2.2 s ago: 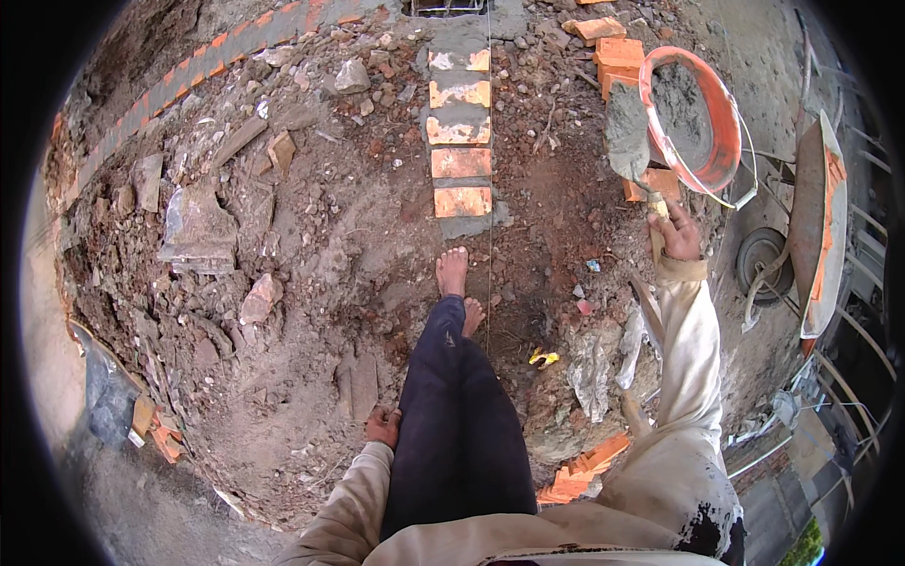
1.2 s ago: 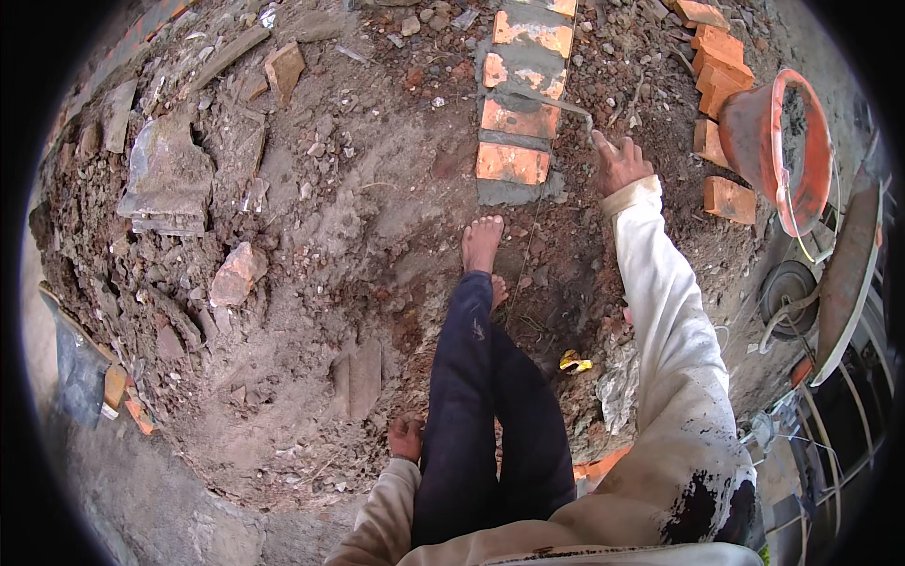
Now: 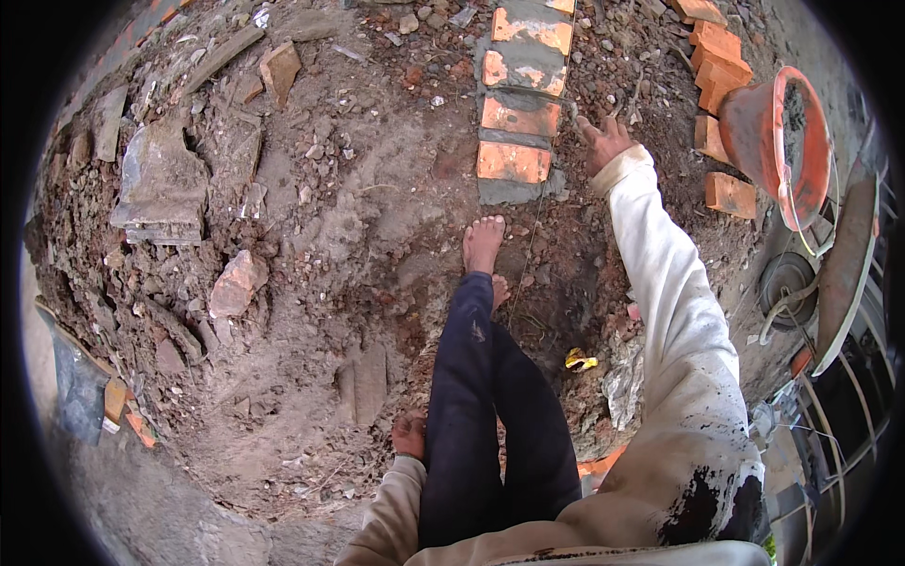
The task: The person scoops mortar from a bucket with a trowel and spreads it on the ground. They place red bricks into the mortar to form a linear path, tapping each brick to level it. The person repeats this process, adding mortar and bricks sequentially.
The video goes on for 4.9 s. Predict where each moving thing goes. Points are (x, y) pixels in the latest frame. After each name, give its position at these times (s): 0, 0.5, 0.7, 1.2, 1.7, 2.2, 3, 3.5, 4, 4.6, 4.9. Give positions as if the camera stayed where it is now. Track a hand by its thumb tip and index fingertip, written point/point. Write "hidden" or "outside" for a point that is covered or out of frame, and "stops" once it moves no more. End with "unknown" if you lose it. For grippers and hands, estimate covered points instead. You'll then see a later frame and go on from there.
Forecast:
masonry trowel with wooden handle: (542, 95) (550, 96) (548, 98) (568, 106) (568, 104) (546, 105) (582, 116) (538, 122) (555, 108) (764, 164) (788, 164)
left hand: (421, 418)/(423, 414) (424, 419)/(426, 416) (424, 417)/(427, 414) (420, 416)/(424, 413) (419, 415)/(422, 413) (419, 415)/(423, 413) (415, 412)/(419, 410) (418, 412)/(423, 407) (420, 417)/(424, 414) (415, 410)/(417, 409) (405, 394)/(406, 392)
right hand: (600, 150)/(582, 118) (602, 153)/(590, 123) (603, 149)/(587, 120) (621, 174)/(613, 141) (619, 170)/(608, 136) (593, 173)/(583, 142) (577, 157)/(589, 147) (572, 162)/(580, 142) (590, 163)/(587, 138) (757, 237)/(774, 226) (805, 197)/(806, 192)

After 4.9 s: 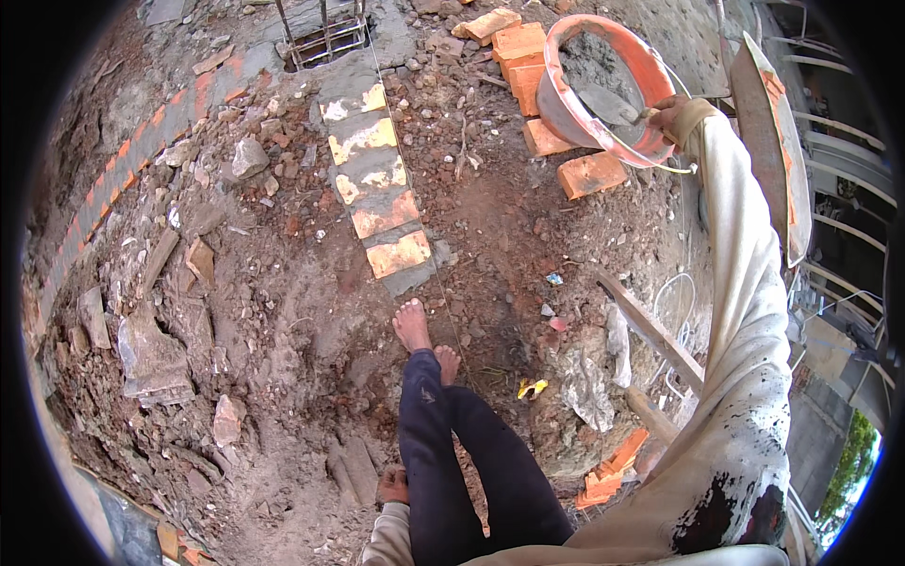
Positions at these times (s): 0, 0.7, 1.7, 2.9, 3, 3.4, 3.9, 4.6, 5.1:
masonry trowel with wooden handle: (617, 109) (589, 140) (407, 252) (586, 94) (596, 89) (603, 90) (616, 90) (435, 232) (404, 257)
left hand: (401, 473)/(402, 471) (407, 474)/(408, 473) (428, 480)/(429, 477) (404, 472)/(405, 475) (403, 472)/(404, 475) (402, 470)/(402, 475) (406, 472)/(405, 475) (422, 477)/(423, 477) (421, 480)/(422, 476)
right hand: (648, 125)/(652, 119) (625, 202)/(625, 177) (429, 284)/(431, 269) (624, 107)/(630, 113) (621, 106)/(627, 111) (624, 108)/(628, 116) (656, 150)/(654, 132) (461, 272)/(465, 251) (436, 287)/(432, 267)

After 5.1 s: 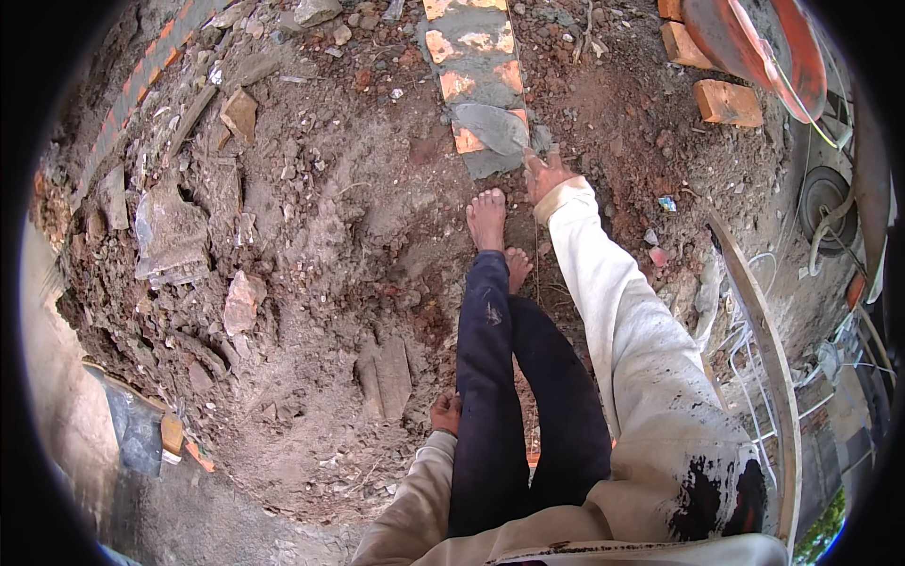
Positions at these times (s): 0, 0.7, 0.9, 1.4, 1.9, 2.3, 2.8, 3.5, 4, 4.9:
masonry trowel with wooden handle: (499, 133) (513, 142) (489, 128) (472, 146) (500, 150) (526, 151) (514, 156) (476, 131) (512, 161) (494, 162)
left hand: (457, 397)/(460, 392) (451, 396)/(453, 394) (450, 395)/(453, 390) (454, 394)/(457, 387) (457, 392)/(460, 387) (457, 391)/(461, 385) (460, 389)/(462, 382) (450, 390)/(454, 385) (452, 384)/(453, 380) (427, 361)/(422, 358)
right hand: (533, 177)/(531, 153) (525, 187)/(535, 171) (494, 179)/(505, 165) (483, 195)/(494, 172) (532, 196)/(531, 170) (549, 199)/(555, 174) (542, 196)/(545, 174) (494, 186)/(501, 162) (541, 200)/(545, 178) (502, 215)/(510, 194)

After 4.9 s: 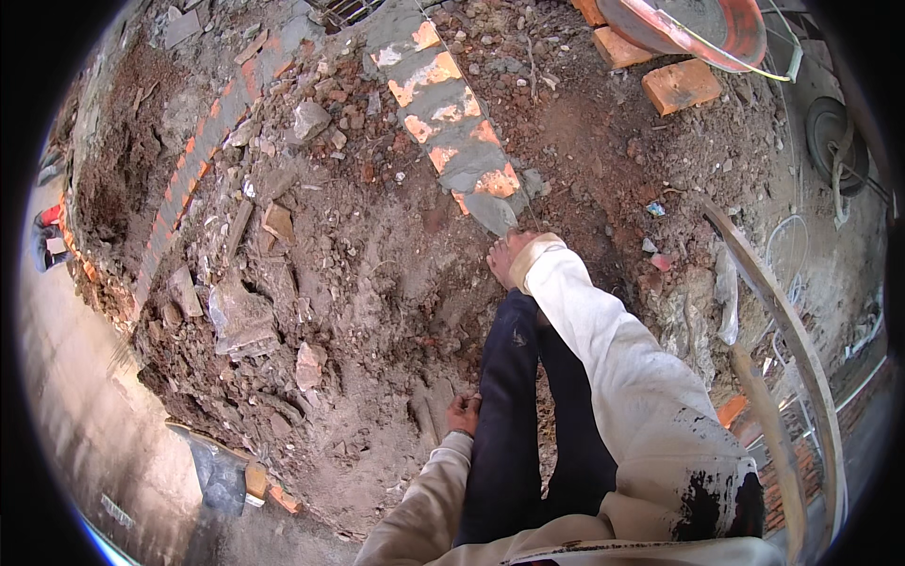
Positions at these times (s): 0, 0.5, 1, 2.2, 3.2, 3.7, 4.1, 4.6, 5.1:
masonry trowel with wooden handle: (493, 215) (618, 386) (557, 480) (655, 477) (575, 490) (588, 454) (598, 491) (594, 512) (594, 527)
orange mortar bucket: (687, 18) (687, 18) outside (594, 543) (560, 551) (575, 517) (564, 504) (563, 529) (568, 547)
left hand: (476, 395)/(473, 393) (604, 124)/(595, 111) (779, 83)/(747, 36) outside outside (578, 550)/(579, 559) (556, 552)/(559, 560) outside outside
right hand: (510, 260)/(515, 239) (601, 433)/(616, 421) (552, 488)/(563, 479) (646, 528)/(659, 513) (605, 518)/(602, 501) (614, 478)/(605, 460) (646, 478)/(649, 467) (749, 439)/(769, 427) (698, 452)/(707, 441)

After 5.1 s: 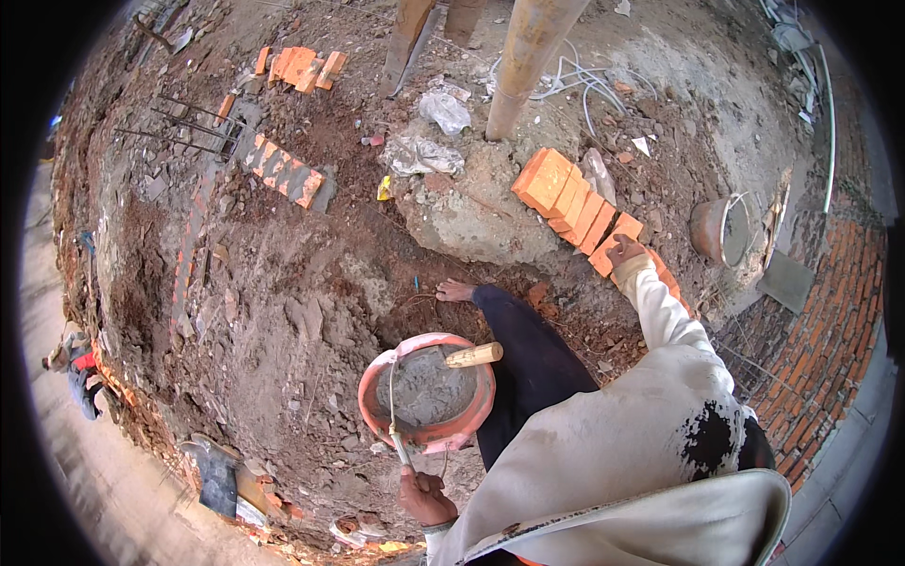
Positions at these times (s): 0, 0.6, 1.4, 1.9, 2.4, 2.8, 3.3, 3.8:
masonry trowel with wooden handle: (455, 359) (548, 373) (656, 402) (643, 457) (604, 473) stops
orange mortar bucket: (426, 391) (500, 392) (638, 382) (648, 428) (613, 455) stops
left hand: (401, 470)/(418, 488) (485, 438)/(489, 455) (671, 422)/(660, 439) (656, 474)/(648, 475) (615, 418)/(610, 406) (588, 405)/(585, 394) (598, 409)/(603, 394) (604, 412)/(605, 399)
right hand: (607, 251)/(615, 237) (692, 375)/(695, 366) (605, 470)/(607, 465) (659, 461)/(661, 455) (616, 480)/(611, 480) (611, 486)/(610, 491) (620, 409)/(626, 415) (632, 401)/(639, 412)

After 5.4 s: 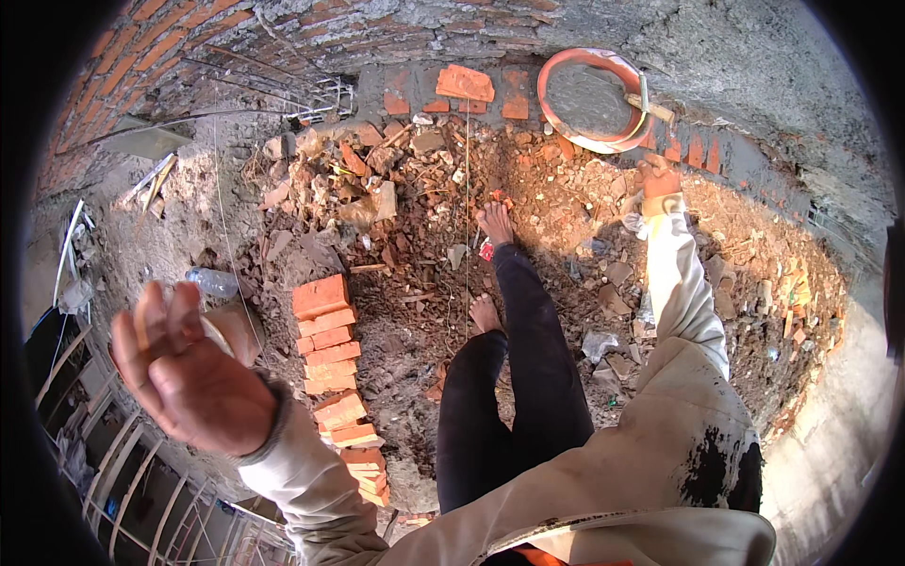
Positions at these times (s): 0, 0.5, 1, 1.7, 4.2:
thin guide string: (468, 191) (468, 191) (468, 191) (464, 168) (226, 198)
right hand: (633, 164)/(641, 153) (636, 127)/(648, 127) (619, 100)/(632, 86) (472, 115)/(476, 115) (473, 89)/(464, 75)

